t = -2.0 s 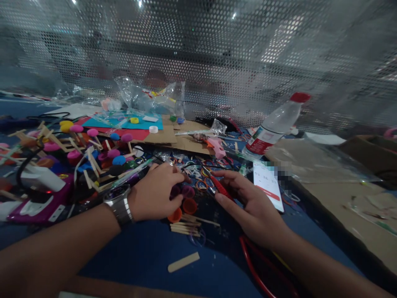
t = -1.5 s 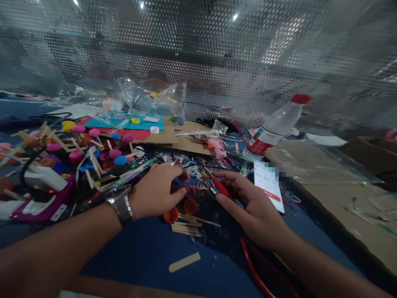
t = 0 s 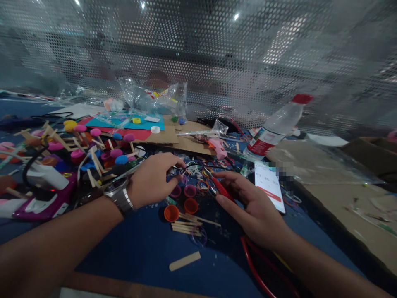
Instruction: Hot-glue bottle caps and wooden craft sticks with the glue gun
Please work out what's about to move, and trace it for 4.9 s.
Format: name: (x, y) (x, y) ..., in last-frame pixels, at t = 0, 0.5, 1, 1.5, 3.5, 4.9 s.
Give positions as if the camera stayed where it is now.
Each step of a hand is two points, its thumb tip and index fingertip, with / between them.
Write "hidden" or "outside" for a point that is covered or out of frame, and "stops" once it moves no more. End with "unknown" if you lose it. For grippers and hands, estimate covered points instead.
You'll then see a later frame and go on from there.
pink hot glue gun: (218, 148) (218, 148) (218, 148) (218, 148) (228, 125) hidden
orange bottle cap: (171, 214) (174, 209) (181, 201) (187, 202) (180, 191) (178, 174)
orange bottle cap: (191, 206) (191, 206) (193, 195) (189, 195) stops
yellow-handled scissors: (244, 216) (244, 216) (244, 216) (245, 213) (251, 226) (251, 226)
left hand: (179, 174)/(184, 167) (174, 203)/(190, 201) (182, 194)/(188, 199) (189, 196)/(190, 198) (184, 184)/(187, 184) (182, 173)/(183, 179)
right hand: (216, 193)/(211, 177) (216, 193)/(211, 176) (215, 193)/(211, 177) (223, 184)/(215, 178) (220, 130)/(224, 129) unknown

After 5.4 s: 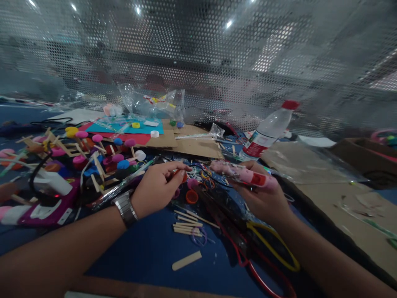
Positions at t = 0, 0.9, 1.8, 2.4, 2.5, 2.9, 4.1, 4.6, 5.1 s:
pink hot glue gun: (246, 175) (240, 199) (232, 199) (242, 182) (238, 187) (229, 192) (231, 195) (230, 195) (243, 174)
orange bottle cap: (182, 175) (180, 192) (170, 169) (180, 182) (182, 183) (185, 188) (189, 196) (185, 190) (180, 184)
left hand: (185, 172)/(189, 175) (185, 191)/(189, 187) (181, 168)/(181, 169) (191, 192)/(187, 185) (191, 195)/(189, 187) (189, 195)/(196, 187) (189, 200)/(201, 196) (190, 197)/(196, 183) (183, 191)/(183, 183)
right hand: (229, 177)/(229, 175) (231, 205)/(212, 198) (225, 206)/(209, 206) (219, 188)/(211, 185) (216, 193)/(217, 196) (218, 196)/(223, 203) (216, 200)/(231, 207) (217, 199)/(228, 207) (219, 184)/(217, 179)

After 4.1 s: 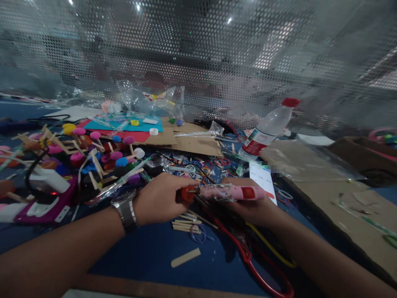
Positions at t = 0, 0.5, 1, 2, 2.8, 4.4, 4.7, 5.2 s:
pink hot glue gun: (230, 193) (229, 192) (242, 171) (223, 150) (171, 138) (178, 144) (189, 153) (192, 155)
long translucent glue stick: hidden hidden hidden hidden hidden hidden (375, 206) (284, 238)
orange bottle cap: (187, 194) (184, 188) (179, 182) (179, 187) stops
left hand: (188, 198)/(200, 194) (188, 195)/(195, 181) (182, 189)/(182, 181) (197, 192)/(194, 180) (186, 164)/(184, 157) (184, 168)/(184, 167) (193, 176)/(188, 175) (183, 158)/(183, 176)
right hand: (214, 198)/(230, 205) (216, 196)/(227, 204) (218, 182)/(216, 176) (209, 172)/(209, 155) (181, 147)/(172, 144) unknown

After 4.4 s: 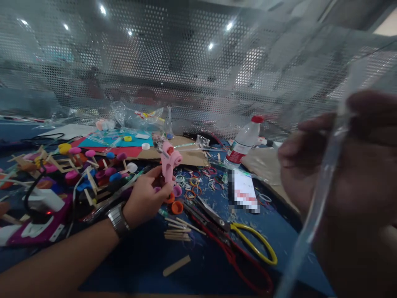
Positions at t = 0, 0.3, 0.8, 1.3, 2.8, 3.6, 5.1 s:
pink hot glue gun: (169, 160) (179, 167) (181, 169) (185, 171) (186, 177) (190, 187) (182, 171)
long translucent glue stick: hidden (306, 203) (250, 235) (246, 232) (242, 241) (244, 248) (239, 236)
left hand: (174, 181)/(174, 180) (182, 188)/(179, 187) (172, 172)/(174, 188) (178, 180)/(178, 194) (186, 185)/(176, 202) (190, 204)/(186, 214) (180, 180)/(175, 197)

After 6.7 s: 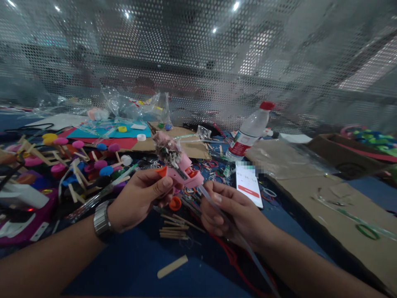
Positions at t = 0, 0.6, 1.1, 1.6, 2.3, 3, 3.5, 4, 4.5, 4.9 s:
pink hot glue gun: (177, 166) (178, 169) (184, 175) (185, 177) (183, 180) (183, 179) (184, 178) (184, 178) (180, 172) (178, 170)
long translucent glue stick: (241, 238) (241, 240) (246, 248) (248, 258) (246, 249) (245, 255) (245, 257) (244, 255) (238, 244) (241, 244)
left hand: (178, 178)/(173, 190) (179, 182)/(177, 191) (180, 192)/(182, 196) (181, 197)/(179, 204) (169, 177)/(176, 197) (185, 193)/(178, 210) (187, 192)/(176, 212) (187, 192)/(177, 213) (183, 184)/(180, 201) (178, 179)/(172, 200)
right hand: (209, 193)/(211, 200) (211, 197)/(211, 204) (209, 200)/(213, 212) (205, 201)/(209, 212) (211, 199)/(208, 213) (205, 199)/(208, 214) (206, 200)/(209, 216) (207, 200)/(206, 214) (210, 197)/(200, 208) (208, 197)/(197, 212)

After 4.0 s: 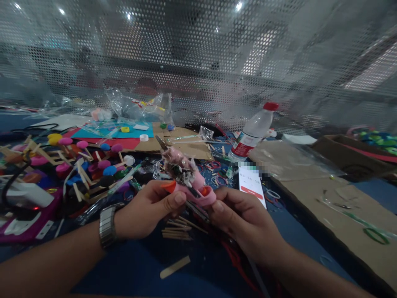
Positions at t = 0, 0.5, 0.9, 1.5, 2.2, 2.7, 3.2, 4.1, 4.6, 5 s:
pink hot glue gun: (187, 178) (184, 172) (181, 170) (183, 172) (184, 174) (184, 175) (184, 176) (184, 176) (184, 176) (181, 169)
long translucent glue stick: (248, 257) (243, 245) (245, 245) (248, 253) (247, 252) (248, 254) (247, 254) (247, 255) (247, 255) (251, 246)
left hand: (191, 192)/(180, 213) (187, 184)/(183, 202) (182, 179)/(175, 200) (188, 189)/(179, 202) (189, 189)/(178, 205) (192, 191)/(177, 207) (189, 190)/(177, 208) (192, 190)/(177, 207) (193, 190)/(177, 207) (185, 180)/(172, 202)
right hand: (211, 201)/(209, 215) (213, 198)/(203, 209) (211, 198)/(200, 213) (206, 202)/(201, 218) (206, 202)/(201, 219) (205, 202)/(204, 220) (207, 202)/(207, 222) (206, 201)/(207, 221) (206, 201)/(209, 222) (210, 192)/(212, 214)

